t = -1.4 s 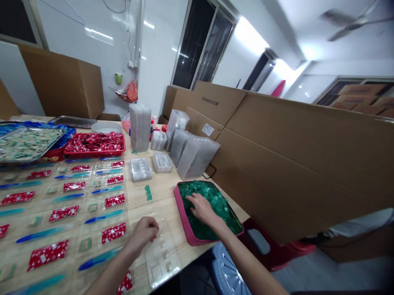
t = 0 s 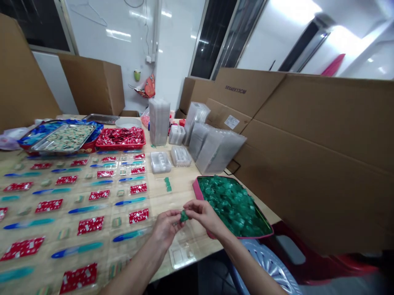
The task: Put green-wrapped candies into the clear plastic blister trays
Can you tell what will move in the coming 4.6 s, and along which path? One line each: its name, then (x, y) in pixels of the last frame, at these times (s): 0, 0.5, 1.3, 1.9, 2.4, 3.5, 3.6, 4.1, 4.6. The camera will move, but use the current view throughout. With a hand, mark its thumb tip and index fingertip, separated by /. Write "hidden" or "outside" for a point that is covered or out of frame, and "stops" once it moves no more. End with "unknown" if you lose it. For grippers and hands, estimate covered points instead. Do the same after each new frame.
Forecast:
green-wrapped candy: (184, 215) (173, 193) (168, 194) stops
green-wrapped candy: (183, 219) (178, 221) (178, 212) (180, 215) (178, 213) (174, 214) (175, 213) (176, 216) (179, 220)
left hand: (183, 216)/(181, 213) (178, 221)/(174, 217) (179, 213)/(174, 211) (181, 215)/(176, 213) (180, 214)/(178, 212) (174, 217)/(175, 213) (174, 216)/(175, 211) (174, 216)/(174, 216) (176, 220)/(178, 220)
right hand: (184, 213)/(184, 209) (176, 195)/(171, 194) (179, 216)/(182, 215) (182, 216)/(182, 210) (180, 214)/(180, 210) (176, 214)/(176, 212) (177, 215)/(176, 211) (179, 218)/(179, 212) (183, 222)/(180, 215)

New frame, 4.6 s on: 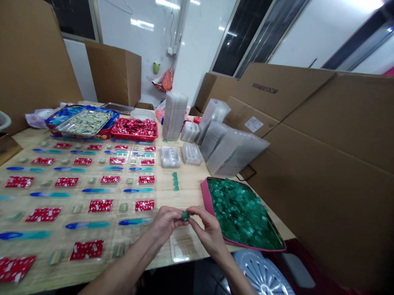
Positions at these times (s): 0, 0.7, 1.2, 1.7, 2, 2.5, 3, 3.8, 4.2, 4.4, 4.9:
green-wrapped candy: (185, 216) (187, 205) (176, 195) (176, 195) (176, 195) (176, 195) (176, 195) (176, 195) (176, 195) (176, 193) (177, 189)
left hand: (183, 215)/(185, 216) (185, 216)/(185, 215) (185, 220)/(182, 220) (180, 218)/(181, 215) (174, 205)/(176, 204) unknown
right hand: (189, 218)/(187, 211) (189, 205)/(189, 202) (179, 195)/(176, 198) (177, 196)/(175, 201) (180, 202)/(176, 204) (180, 212)/(180, 215) (184, 213)/(180, 215) (218, 125)/(214, 123) (182, 164)/(179, 165) (179, 178)/(173, 175) (182, 175)/(177, 173)

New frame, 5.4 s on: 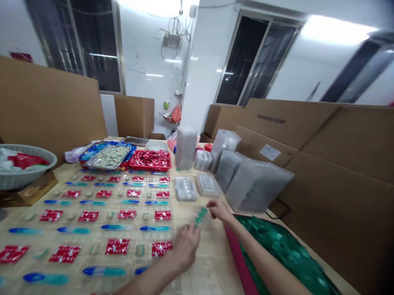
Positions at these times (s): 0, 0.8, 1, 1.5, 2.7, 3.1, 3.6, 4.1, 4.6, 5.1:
clear plastic blister tray: (195, 218) (158, 185) (159, 175) (159, 175) (161, 176) (161, 175) (161, 177) (161, 178) (161, 178) (158, 178)
green-wrapped candy: (198, 220) (153, 181) (154, 172) (155, 171) (158, 171) (158, 171) (158, 172) stops
green-wrapped candy: (196, 225) (148, 181) (151, 172) (152, 171) (155, 171) (156, 171) (155, 172) (154, 172) stops
left hand: (192, 245)/(202, 236) (149, 179)/(145, 178) (148, 168)/(148, 168) (150, 166)/(152, 171) (154, 167)/(156, 170) (154, 169)/(156, 170) (154, 169)/(157, 172) (158, 173)/(158, 178) (162, 181)/(160, 178) (166, 185)/(165, 179)
right hand: (207, 208)/(205, 208) (168, 180)/(170, 179) (168, 174)/(169, 172) (169, 172)/(168, 172) (169, 174)/(169, 173) (171, 174)/(169, 171) (171, 174)/(169, 172) (170, 174)/(169, 174) (170, 177)/(167, 176) (185, 176)/(183, 176)

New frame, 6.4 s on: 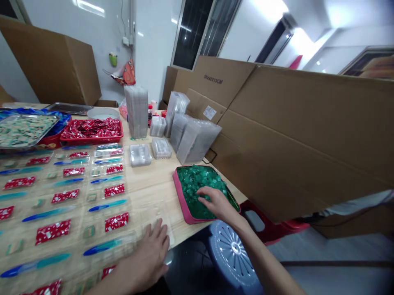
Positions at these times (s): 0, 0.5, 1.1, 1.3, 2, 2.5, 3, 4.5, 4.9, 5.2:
green-wrapped candy: hidden hidden hidden hidden (181, 182) (165, 193) (158, 200) (154, 204) stops
green-wrapped candy: hidden hidden hidden hidden hidden hidden hidden (186, 177) (163, 207) (158, 210)
left hand: (170, 269)/(172, 238) (148, 286)/(162, 255) (144, 287)/(158, 242) (158, 287)/(163, 245) (163, 275)/(167, 236) (166, 274)/(167, 236) (166, 272)/(167, 236) (152, 272)/(167, 238) (164, 270)/(167, 237) (165, 270)/(167, 238)
right hand: (198, 197)/(194, 195) (191, 202)/(188, 200) (191, 198)/(188, 197) (188, 184)/(185, 182) (183, 183)/(182, 179) (168, 193)/(167, 186) (160, 202)/(158, 198) (186, 179)/(185, 177) (163, 210)/(162, 208) (162, 212)/(157, 212)

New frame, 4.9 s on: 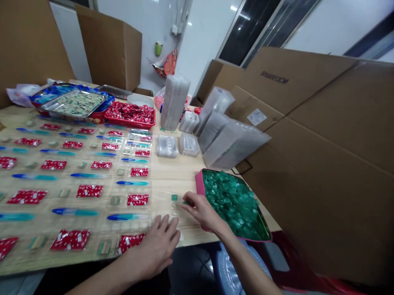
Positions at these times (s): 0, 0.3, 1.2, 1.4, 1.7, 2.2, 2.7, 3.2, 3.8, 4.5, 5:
green-wrapped candy: (185, 202) (177, 203) stops
green-wrapped candy: hidden hidden hidden hidden hidden (218, 193) (184, 209) (176, 210) stops
green-wrapped candy: hidden hidden hidden hidden hidden hidden hidden hidden hidden (197, 211) (179, 219)
left hand: (174, 262)/(182, 232) (175, 262)/(181, 233) (170, 260)/(182, 233) (166, 257)/(182, 233) (163, 255)/(180, 233) (164, 256)/(181, 233) (167, 264)/(181, 230) (163, 260)/(180, 230) (164, 255)/(182, 230) (186, 232)/(190, 221) (180, 220)/(179, 222)
right hand: (184, 205)/(183, 203) (180, 207)/(176, 204) (178, 204)/(175, 207) (179, 205)/(177, 208) (216, 190)/(211, 189) (220, 197)/(214, 195) (189, 211)/(185, 209) (179, 213)/(175, 218) (216, 198)/(210, 197) (197, 216)/(197, 207) (182, 223)/(181, 215)

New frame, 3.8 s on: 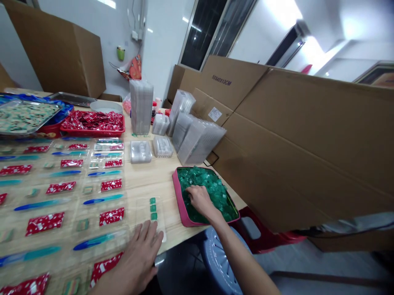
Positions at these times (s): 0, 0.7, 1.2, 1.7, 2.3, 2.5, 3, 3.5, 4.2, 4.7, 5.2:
green-wrapped candy: hidden (172, 213) (156, 226) (155, 226) (157, 226) (155, 224) (150, 225) (151, 225) (151, 225) hidden hidden
green-wrapped candy: hidden hidden hidden hidden hidden hidden hidden hidden (197, 211) (173, 216) (155, 228)
left hand: (146, 269)/(163, 235) (163, 237)/(167, 225) (156, 226)/(156, 229) (158, 265)/(156, 254) (157, 266)/(155, 254) (158, 266)/(155, 254) (157, 264)/(155, 251) (154, 261)/(155, 253) (154, 262)/(154, 255) (161, 241)/(161, 226) (160, 234)/(154, 230)
right hand: (191, 194)/(186, 194) (172, 217)/(172, 208) (157, 229)/(157, 221) (160, 225)/(155, 227) (164, 226)/(158, 227) (160, 225)/(155, 227) (153, 224)/(150, 230) (202, 214)/(196, 216) (199, 212)/(198, 212) (174, 213)/(171, 204) (158, 231)/(155, 221)

